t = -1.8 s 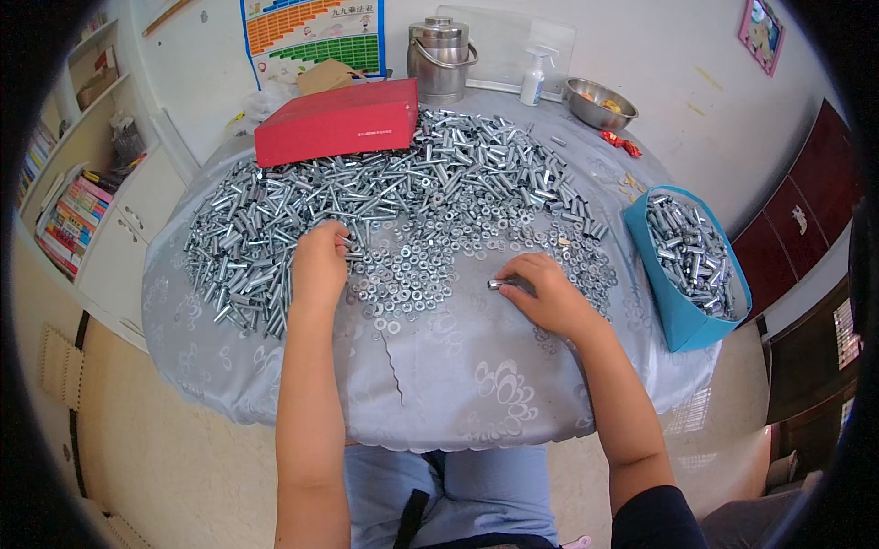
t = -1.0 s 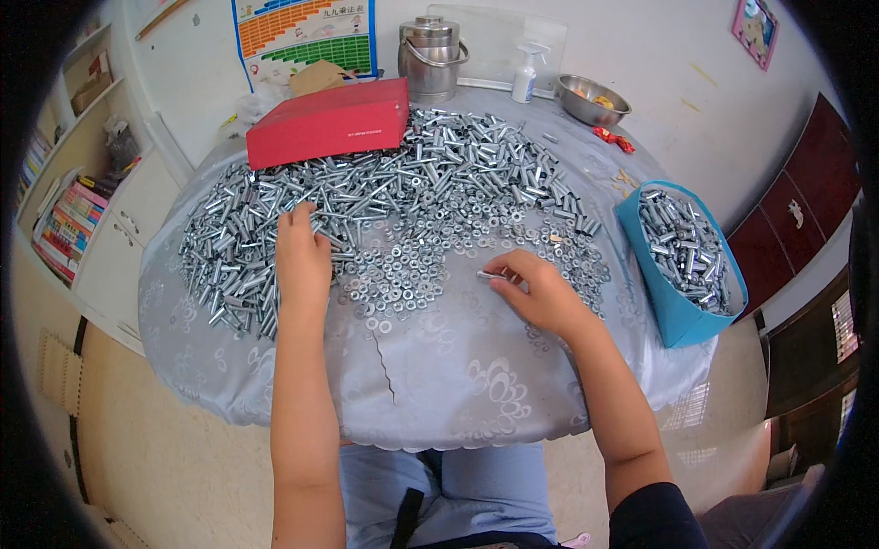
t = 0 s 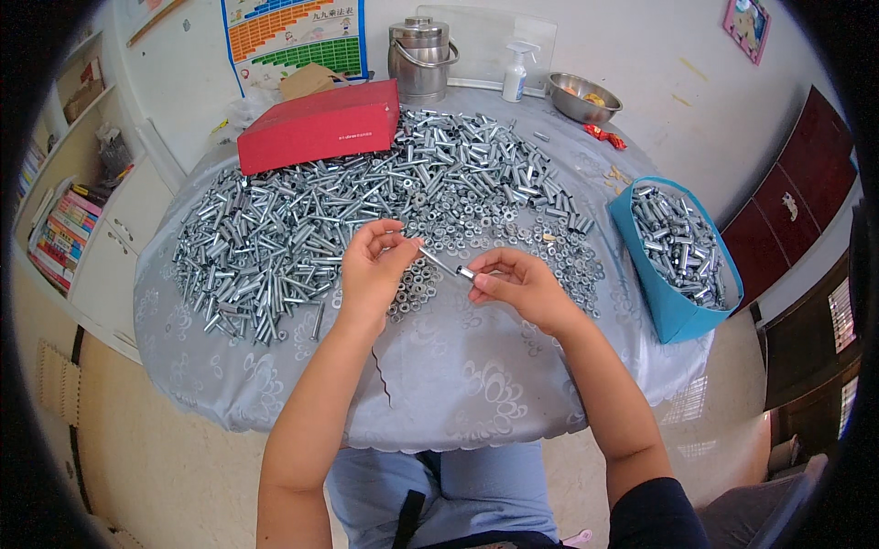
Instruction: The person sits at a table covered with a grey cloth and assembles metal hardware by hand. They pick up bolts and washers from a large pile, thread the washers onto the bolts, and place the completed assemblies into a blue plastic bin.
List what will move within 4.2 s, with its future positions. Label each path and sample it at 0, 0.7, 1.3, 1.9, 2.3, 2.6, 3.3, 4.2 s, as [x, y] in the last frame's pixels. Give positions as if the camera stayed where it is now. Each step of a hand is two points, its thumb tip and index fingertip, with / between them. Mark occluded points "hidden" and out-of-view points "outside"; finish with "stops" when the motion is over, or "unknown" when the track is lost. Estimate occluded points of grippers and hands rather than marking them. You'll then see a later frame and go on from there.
silver metal sleeve: [468, 274] [471, 273] [485, 260] [478, 267] [477, 266] [477, 260] [465, 277] [432, 261]
silver bolt: [435, 259] [444, 257] [468, 269] [480, 266] [478, 265] [478, 260] [466, 277] [441, 258]
left hand: [413, 243]/[401, 226] [420, 245]/[405, 227] [452, 270]/[436, 241] [460, 266]/[465, 268] [460, 266]/[469, 266] [457, 266]/[470, 256] [461, 254]/[449, 298] [428, 235]/[410, 281]
right hand: [479, 278]/[470, 269] [481, 277]/[473, 271] [497, 252]/[498, 243] [490, 264]/[494, 252] [486, 270]/[487, 251] [494, 255]/[492, 240] [478, 276]/[481, 272] [531, 279]/[525, 266]

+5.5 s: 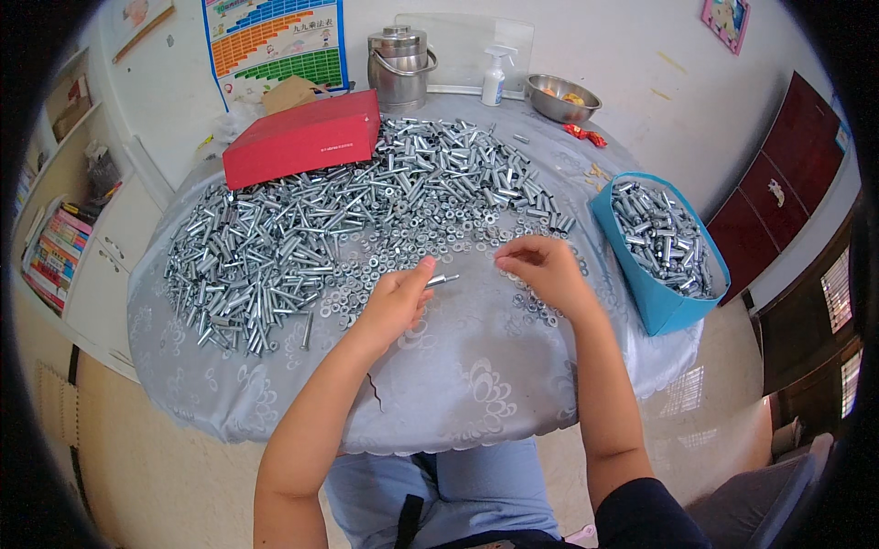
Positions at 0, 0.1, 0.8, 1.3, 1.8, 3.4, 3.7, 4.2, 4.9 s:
flat metal washer: [497, 262] [479, 273] [463, 278] [451, 288] [440, 283] [452, 288] [450, 285] [444, 279] [441, 278]
right hand: [503, 267]/[503, 260] [486, 272]/[483, 267] [471, 276]/[466, 266] [458, 295]/[457, 284] [532, 268]/[530, 260] [465, 283]/[464, 269] [456, 293]/[457, 282] [527, 260]/[523, 248] [529, 294]/[521, 281]

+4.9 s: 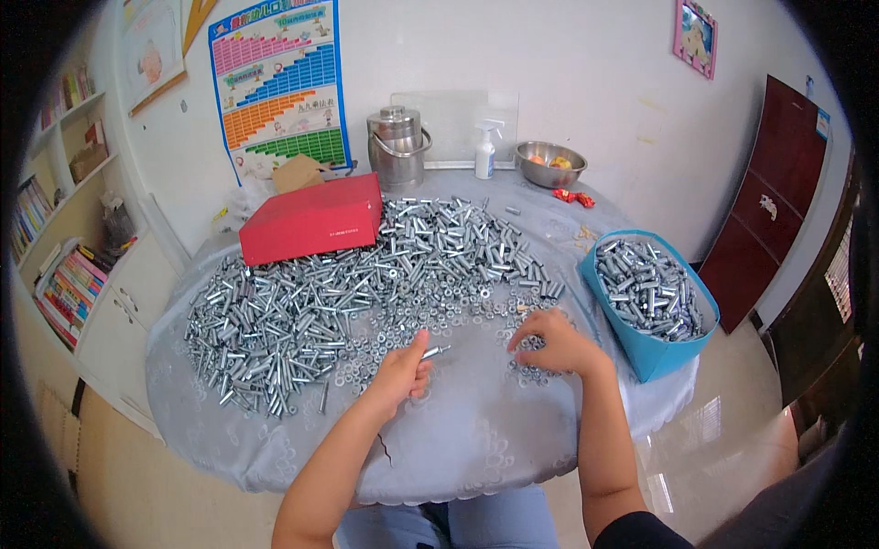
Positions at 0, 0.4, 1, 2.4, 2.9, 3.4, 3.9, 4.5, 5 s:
silver metal sleeve: [431, 353] [432, 354] [444, 358] [450, 368] [449, 367] [449, 367] [450, 369] [444, 369] [536, 284]
silver bolt: [435, 351] [436, 353] [448, 357] [450, 368] [452, 367] [452, 367] [453, 369] [444, 369] [535, 282]
flat metal washer: [441, 350] [442, 351] [453, 355] hidden [458, 366] [460, 366] [459, 368] hidden hidden
silver hex nut: hidden [510, 358] [463, 352] [462, 367] [464, 366] [465, 367] [464, 368] hidden hidden
left hand: [423, 330]/[413, 371] [426, 332]/[418, 372] [435, 335]/[426, 376] [447, 346]/[433, 379] [445, 347]/[434, 381] [447, 346]/[435, 381] [444, 345]/[439, 385] [438, 350]/[428, 378] [430, 347]/[420, 351]
right hand: [522, 358]/[515, 346] [515, 365]/[510, 352] [469, 362]/[464, 347] [466, 376]/[466, 367] [463, 376]/[466, 372] [460, 375]/[463, 372] [458, 374]/[466, 378] [451, 359]/[469, 384] [561, 277]/[557, 312]

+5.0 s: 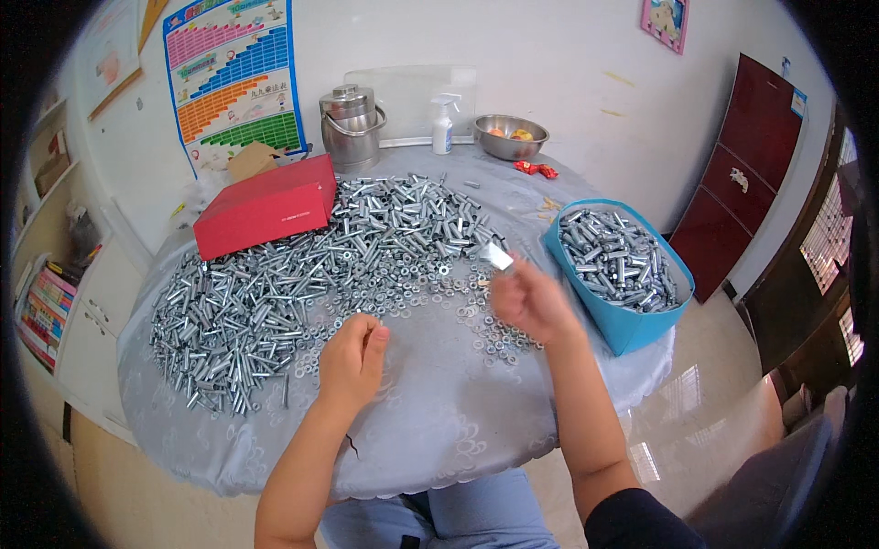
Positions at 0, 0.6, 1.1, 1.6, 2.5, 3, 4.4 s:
silver metal sleeve: hidden hidden hidden [518, 265] [533, 274] [451, 296] [434, 320]
silver bolt: hidden hidden hidden hidden hidden [334, 296] [412, 322]
left hand: [388, 330]/[378, 334] [394, 333]/[383, 341] [346, 317]/[341, 316] [294, 316]/[299, 306] [317, 314]/[302, 315] [330, 298]/[326, 288] [401, 329]/[402, 311]
right hand: [523, 249]/[521, 285] [525, 244]/[525, 265] [527, 253]/[526, 257] [537, 278]/[522, 259] [536, 277]/[533, 270] [454, 304]/[452, 290] [428, 327]/[430, 311]

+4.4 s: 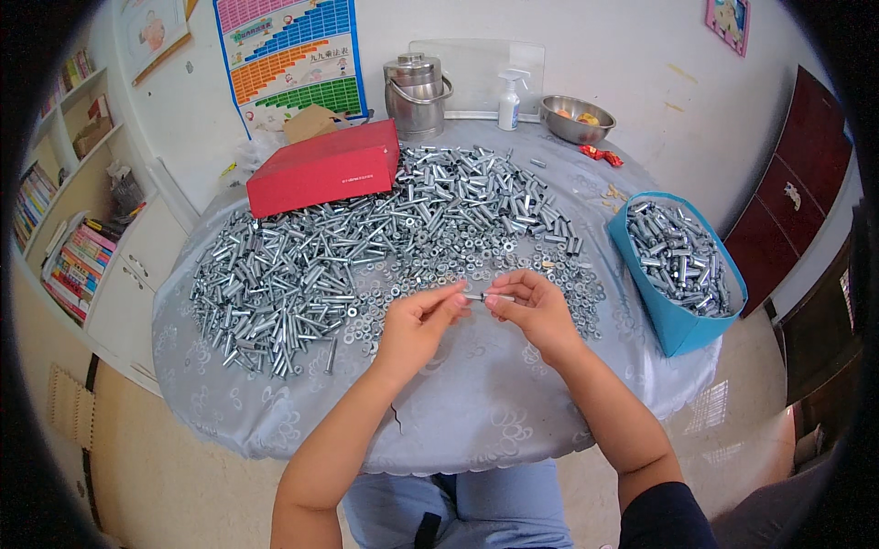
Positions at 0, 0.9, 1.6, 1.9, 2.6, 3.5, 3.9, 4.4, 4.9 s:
silver metal sleeve: [496, 296] [481, 293] [455, 302] [440, 294] [453, 302] stops
silver bolt: [472, 296] [479, 294] [461, 301] [445, 293] [458, 301] stops
flat metal washer: hidden hidden hidden hidden hidden [518, 304] [520, 301] [490, 301] [480, 298]
left hand: [462, 302]/[463, 284] [465, 303]/[467, 286] [445, 283]/[435, 323] [430, 275]/[422, 314] [444, 283]/[433, 321] [448, 286]/[438, 324] stops
right hand: [489, 303]/[492, 287] [504, 285]/[494, 280] [518, 282]/[519, 280] [554, 280]/[554, 271] [526, 293]/[528, 286] [524, 305]/[523, 300] [526, 306]/[525, 299] [497, 306]/[497, 298] [486, 305]/[484, 295]

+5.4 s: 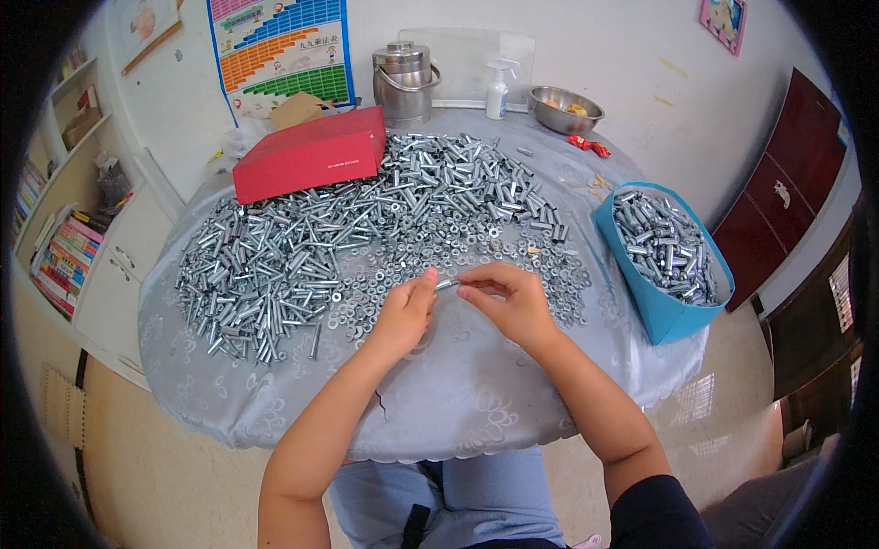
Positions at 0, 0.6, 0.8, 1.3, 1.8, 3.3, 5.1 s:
silver metal sleeve: [444, 284] [448, 291] [440, 290] [443, 291] [444, 292] [450, 296] [452, 300]
silver bolt: [445, 284] [452, 291] [445, 288] [449, 290] [450, 290] [453, 295] [453, 300]
flat metal washer: [457, 283] [461, 290] [453, 286] [457, 289] [457, 289] [461, 295] [463, 300]
silver hex nut: hidden hidden hidden hidden [534, 284] [468, 295] [469, 299]
right hand: [465, 291]/[463, 278] [474, 296]/[472, 279] [520, 261]/[521, 245] [542, 291]/[538, 284] [534, 288]/[542, 282] [469, 302]/[470, 294] [467, 306]/[473, 304]

